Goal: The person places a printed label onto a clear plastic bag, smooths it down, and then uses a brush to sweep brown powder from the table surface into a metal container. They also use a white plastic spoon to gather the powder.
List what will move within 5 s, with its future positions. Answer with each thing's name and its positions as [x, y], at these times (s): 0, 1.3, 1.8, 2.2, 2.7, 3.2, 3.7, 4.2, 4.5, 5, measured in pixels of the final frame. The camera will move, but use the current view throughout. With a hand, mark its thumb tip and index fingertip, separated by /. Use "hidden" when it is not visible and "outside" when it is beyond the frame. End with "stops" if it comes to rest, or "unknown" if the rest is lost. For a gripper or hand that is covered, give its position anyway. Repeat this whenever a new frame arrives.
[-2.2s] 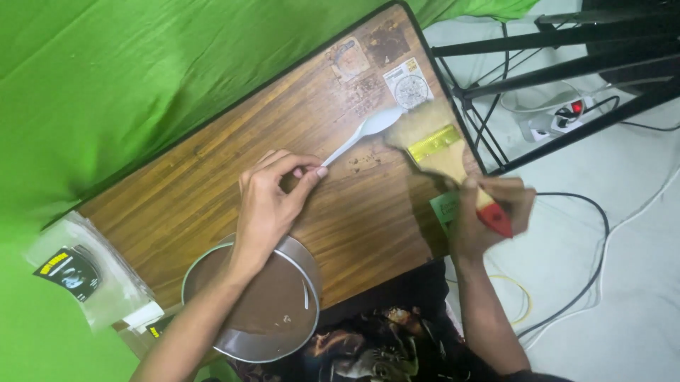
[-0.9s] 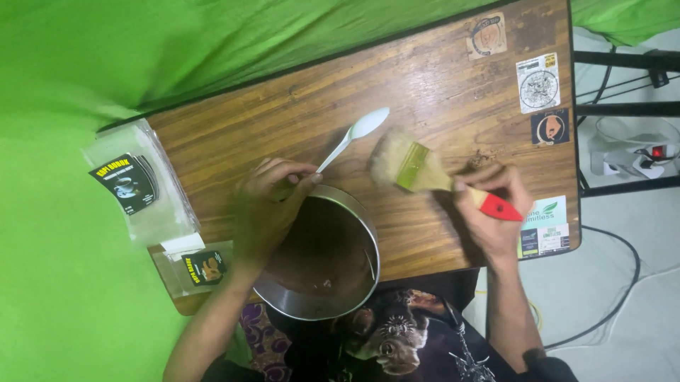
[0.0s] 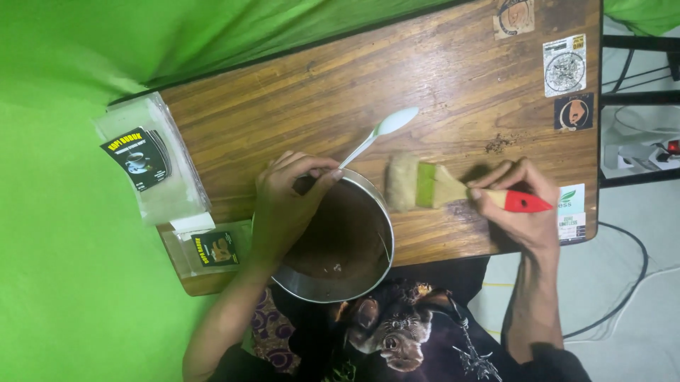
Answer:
white plastic spoon: [375, 134] [303, 153] [319, 150] [315, 136] [343, 148] [401, 150] [357, 142] [337, 160] [314, 164] [294, 178]
paintbrush with red-tipped wooden handle: [455, 189] [457, 154] [491, 151] [476, 167] [509, 149] [471, 196] [510, 197] [494, 180] [462, 171] [463, 157]
left hand: [341, 173]/[337, 168] [295, 198]/[292, 187] [300, 192]/[296, 184] [299, 185]/[294, 177] [318, 193]/[315, 187] [364, 193]/[361, 186] [335, 188]/[332, 179] [315, 199]/[310, 192] [297, 205]/[292, 197] [275, 219]/[271, 212]
right hand: [474, 197]/[499, 195] [478, 145]/[506, 135] [515, 137]/[545, 137] [502, 153]/[529, 152] [547, 141]/[575, 142] [516, 181]/[544, 180] [539, 188]/[569, 191] [527, 160]/[552, 164] [498, 143]/[522, 144] [496, 135]/[517, 139]

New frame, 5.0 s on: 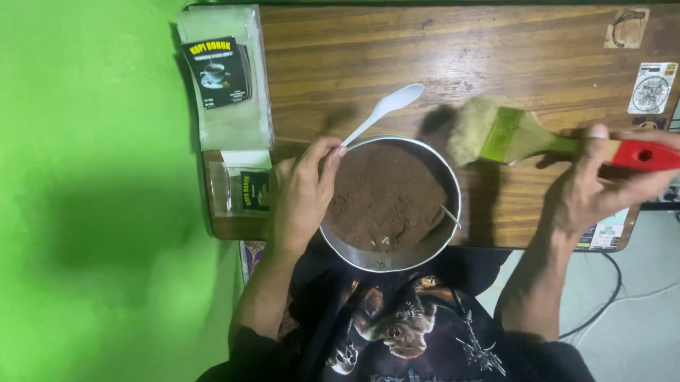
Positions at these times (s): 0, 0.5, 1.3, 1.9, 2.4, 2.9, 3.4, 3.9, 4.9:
white plastic spoon: [376, 115] [343, 107] [349, 121] [412, 122] [455, 128] [442, 113] [436, 104] [437, 98] [417, 99]
paintbrush with red-tipped wooden handle: [547, 141] [530, 138] [548, 115] [558, 195] [495, 199] [518, 209] [541, 168] [486, 141] [519, 159]
left hand: [340, 154]/[338, 144] [318, 153]/[313, 143] [320, 161]/[314, 153] [371, 157]/[368, 145] [405, 157]/[406, 145] [403, 146]/[400, 138] [390, 132]/[390, 125] [395, 130]/[394, 124] [384, 131]/[380, 130]
right hand: [589, 127]/[616, 132] [590, 132]/[614, 132] [610, 114]/[613, 105] [602, 192]/[627, 197] [531, 196]/[556, 197] [544, 203]/[569, 204] [569, 158]/[593, 167] [525, 131]/[549, 139] [543, 153]/[572, 155]

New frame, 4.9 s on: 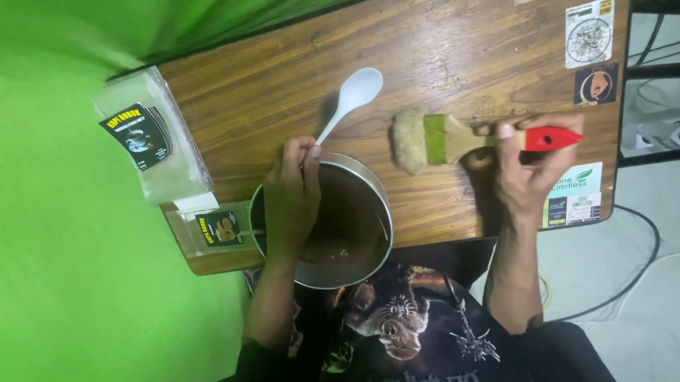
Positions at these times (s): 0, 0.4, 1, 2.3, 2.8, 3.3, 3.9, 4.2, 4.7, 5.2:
white plastic spoon: [342, 110] [308, 115] [309, 119] [428, 110] [444, 112] [435, 99] [438, 87] [440, 79] [485, 52] [487, 45]
paintbrush with red-tipped wooden handle: [473, 139] [467, 141] [477, 164] [524, 193] [597, 174] [561, 155] [503, 115] [622, 137] [622, 126] [609, 130]
left hand: [315, 151]/[315, 150] [292, 163]/[291, 155] [290, 164]/[297, 162] [393, 152]/[387, 145] [405, 149]/[397, 146] [400, 138]/[394, 135] [399, 131]/[401, 120] [408, 122]/[403, 110] [436, 95]/[434, 90] [434, 89]/[433, 90]
right hand: [497, 127]/[526, 124] [504, 124]/[526, 120] [515, 146]/[540, 146] [565, 187]/[598, 188] [639, 165]/[677, 161] [599, 140]/[632, 143] [534, 115]/[575, 130] [667, 138]/outside [660, 126]/outside [653, 137]/[673, 169]

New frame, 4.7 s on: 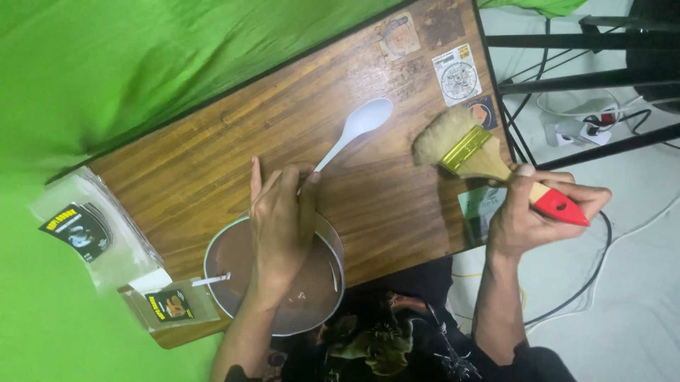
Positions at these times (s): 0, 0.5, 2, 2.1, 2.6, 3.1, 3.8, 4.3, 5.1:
white plastic spoon: [346, 137] [348, 130] [370, 149] [375, 157] [364, 161] [354, 159] [346, 172] [344, 180] [354, 184]
paintbrush with red-tipped wooden handle: [492, 164] [486, 167] [554, 165] [518, 165] [535, 163] [530, 143] [488, 164] [479, 186] [445, 219]
left hand: [316, 179]/[314, 175] [315, 174]/[315, 175] [335, 186]/[335, 182] [338, 191]/[339, 185] [330, 194]/[335, 193] [325, 195]/[326, 188] [317, 207]/[320, 205] [314, 216]/[318, 212] [321, 217]/[321, 214]
right hand: [520, 160]/[552, 186] [521, 169]/[547, 194] [597, 164]/[621, 168] [565, 153]/[587, 156] [591, 152]/[617, 142] [589, 130]/[607, 130] [509, 151]/[527, 139] [498, 167]/[515, 162] [457, 195]/[475, 186]

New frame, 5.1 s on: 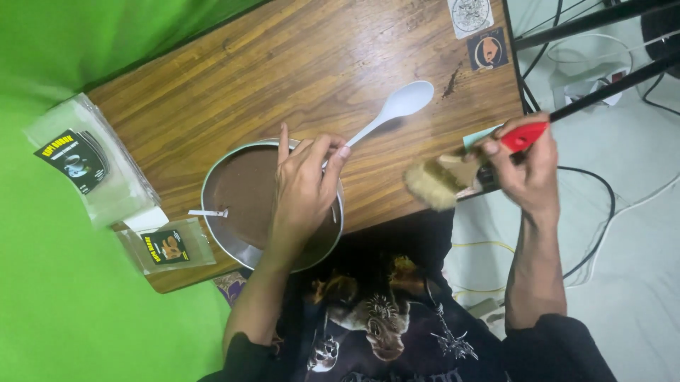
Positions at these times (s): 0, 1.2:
white plastic spoon: [382, 117] [387, 77]
paintbrush with red-tipped wooden handle: [470, 168] [578, 106]
left hand: [345, 150]/[345, 149] [352, 116]/[352, 104]
right hand: [485, 142]/[505, 133] [652, 107]/[679, 106]

